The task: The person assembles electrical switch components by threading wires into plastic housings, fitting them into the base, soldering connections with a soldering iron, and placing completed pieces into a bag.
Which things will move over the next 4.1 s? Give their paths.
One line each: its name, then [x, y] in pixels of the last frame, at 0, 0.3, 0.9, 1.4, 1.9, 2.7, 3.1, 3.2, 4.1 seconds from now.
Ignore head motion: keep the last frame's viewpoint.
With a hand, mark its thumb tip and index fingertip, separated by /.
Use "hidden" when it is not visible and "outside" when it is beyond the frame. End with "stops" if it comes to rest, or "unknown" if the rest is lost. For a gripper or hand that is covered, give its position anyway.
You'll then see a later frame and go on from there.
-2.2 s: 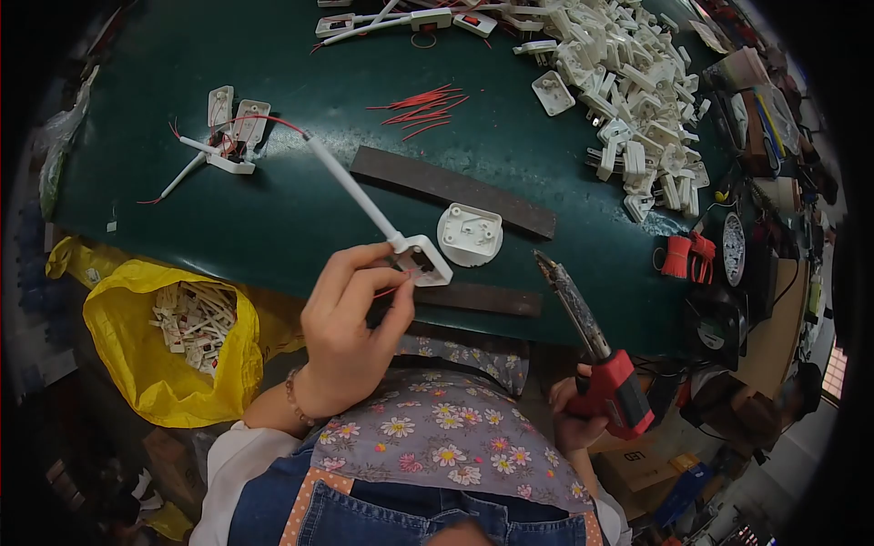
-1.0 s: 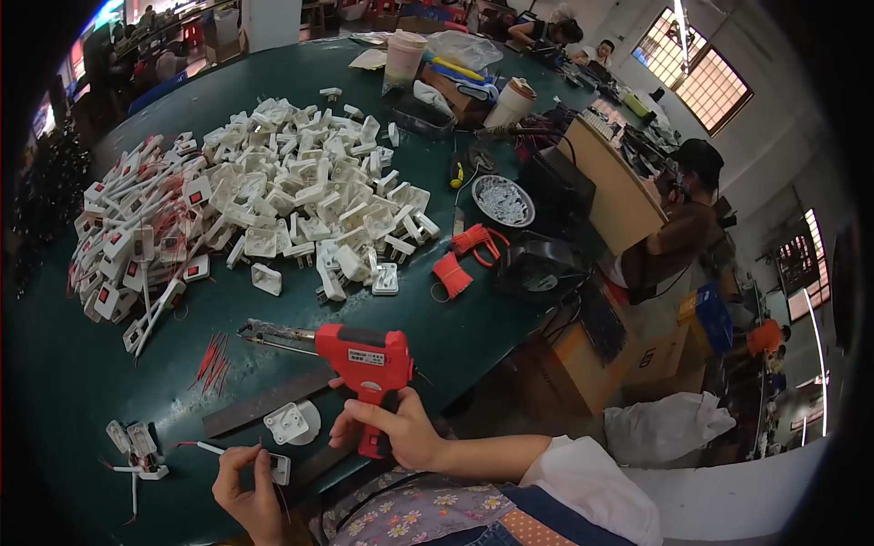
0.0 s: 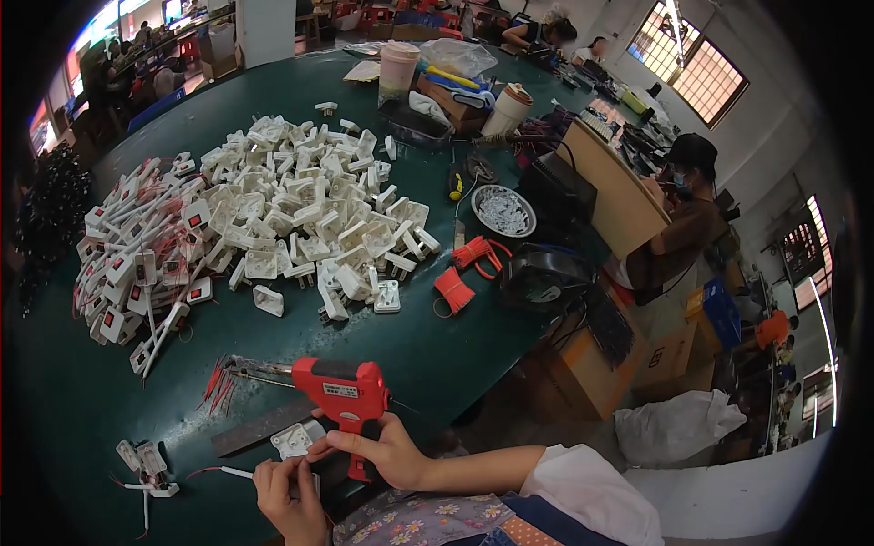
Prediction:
red soldering gun: [343, 387] [342, 389] [391, 373] [391, 365] [396, 363] [398, 363] [400, 363] [401, 364] [383, 369]
left hand: [311, 465]/[306, 465] [312, 467]/[308, 466] [300, 466]/[296, 466] [262, 486]/[257, 484] [233, 534]/[38, 323] outside/[102, 150] [256, 457]/[215, 294] [241, 453]/[201, 320] [305, 490]/[294, 472]

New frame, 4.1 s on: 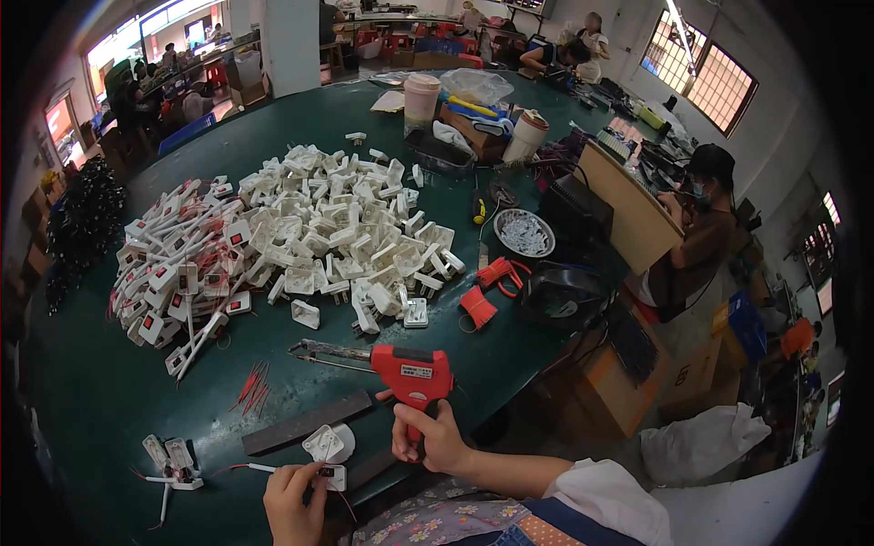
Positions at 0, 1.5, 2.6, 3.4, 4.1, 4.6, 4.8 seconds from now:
red soldering gun: [410, 375] [394, 371] [376, 378] [457, 429] [460, 424] [452, 431] [461, 420]
white switch housing with tube and red wires: [330, 476] [314, 481] [270, 466] [279, 470] stops
left hand: [329, 485]/[321, 467] [306, 475]/[301, 464] [322, 456]/[313, 454] [321, 461]/[315, 460] unknown
right hand: [399, 406]/[381, 396] [386, 400]/[366, 391] [364, 414]/[363, 395] [460, 482]/[478, 450] [464, 480]/[471, 433] [456, 479]/[465, 437] [471, 475]/[473, 430]

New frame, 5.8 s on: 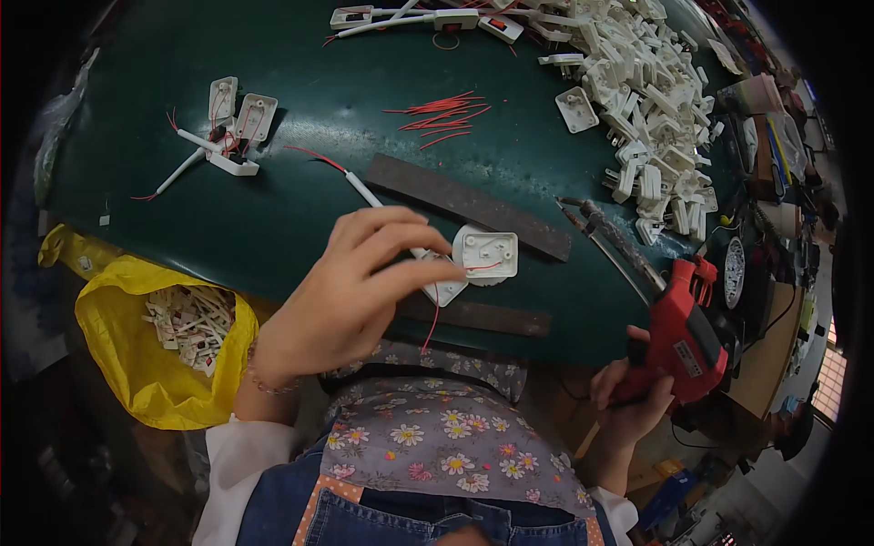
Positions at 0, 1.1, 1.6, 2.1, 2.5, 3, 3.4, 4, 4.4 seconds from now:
red soldering gun: [681, 334] [653, 252] [636, 367] [630, 363] [632, 363] [637, 366] [654, 370] [658, 364] [684, 346]
white switch housing with tube and red wires: [441, 283] [397, 228] [393, 224] [392, 224] [392, 223] [392, 223] [393, 223] [393, 224] [401, 246]
left hand: [403, 286]/[451, 269] [478, 260]/[477, 252] [476, 262]/[468, 253] [476, 262]/[466, 256] unknown
right hand: [677, 380]/[631, 326] [644, 275]/[600, 234] [624, 447]/[625, 363] [610, 437]/[614, 368] [608, 432]/[613, 369] [612, 428]/[610, 386] [637, 440]/[635, 371] [643, 430]/[643, 355] [674, 393]/[659, 343]

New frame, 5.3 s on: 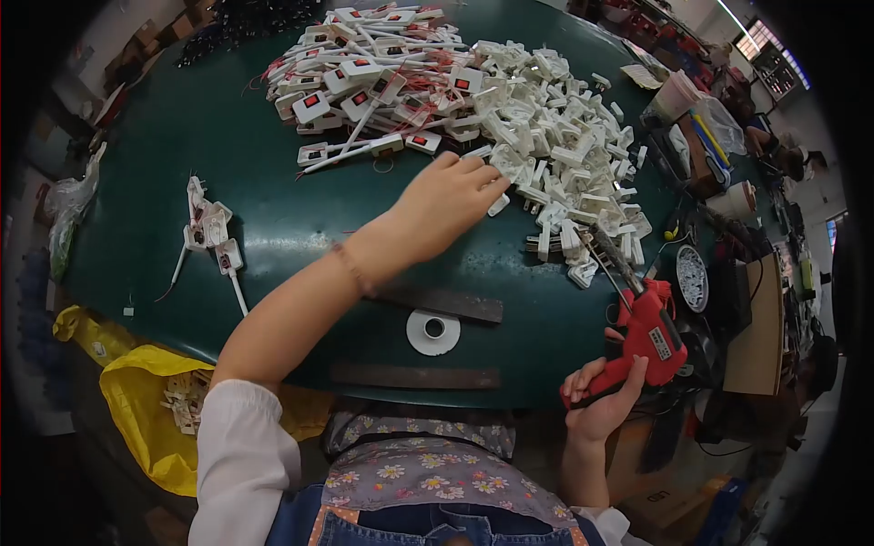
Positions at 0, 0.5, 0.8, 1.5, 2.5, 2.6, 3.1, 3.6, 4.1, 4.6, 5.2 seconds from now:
red soldering gun: [651, 332] [658, 349] [653, 351] [631, 346] [620, 320] [621, 317] [611, 318] [611, 316] [665, 225] [577, 239] [513, 237]
white switch housing with tube and red wires: [229, 257] [229, 257] [229, 257] [229, 257] [229, 257] [226, 252] [197, 232] stops
white plastic plug base: [497, 203] [476, 218] [473, 218] [424, 314] [429, 329] stops
white switch housing with tube and red wires: [385, 143] [385, 143] [385, 143] [385, 143] [385, 143] [385, 143] [385, 143] [381, 160] [518, 295] [480, 351] [430, 347]
left hand: [463, 208]/[497, 182] [471, 237]/[496, 198] [480, 243]/[486, 206] [431, 338]/[436, 299] [306, 282]/[279, 231] [258, 274]/[246, 230] [294, 176]/[292, 165] [302, 167]/[299, 161] [470, 225]/[491, 217] [505, 250]/[516, 221] [417, 397]/[432, 382]
right hand: [650, 360]/[608, 331] [651, 368]/[615, 338] [647, 370]/[611, 338] [625, 367]/[582, 337] [596, 341]/[584, 314] [599, 337]/[589, 309] [580, 336]/[575, 309] [581, 335]/[577, 308] [573, 297]/[610, 229] [481, 316]/[524, 248] [436, 311]/[471, 251]

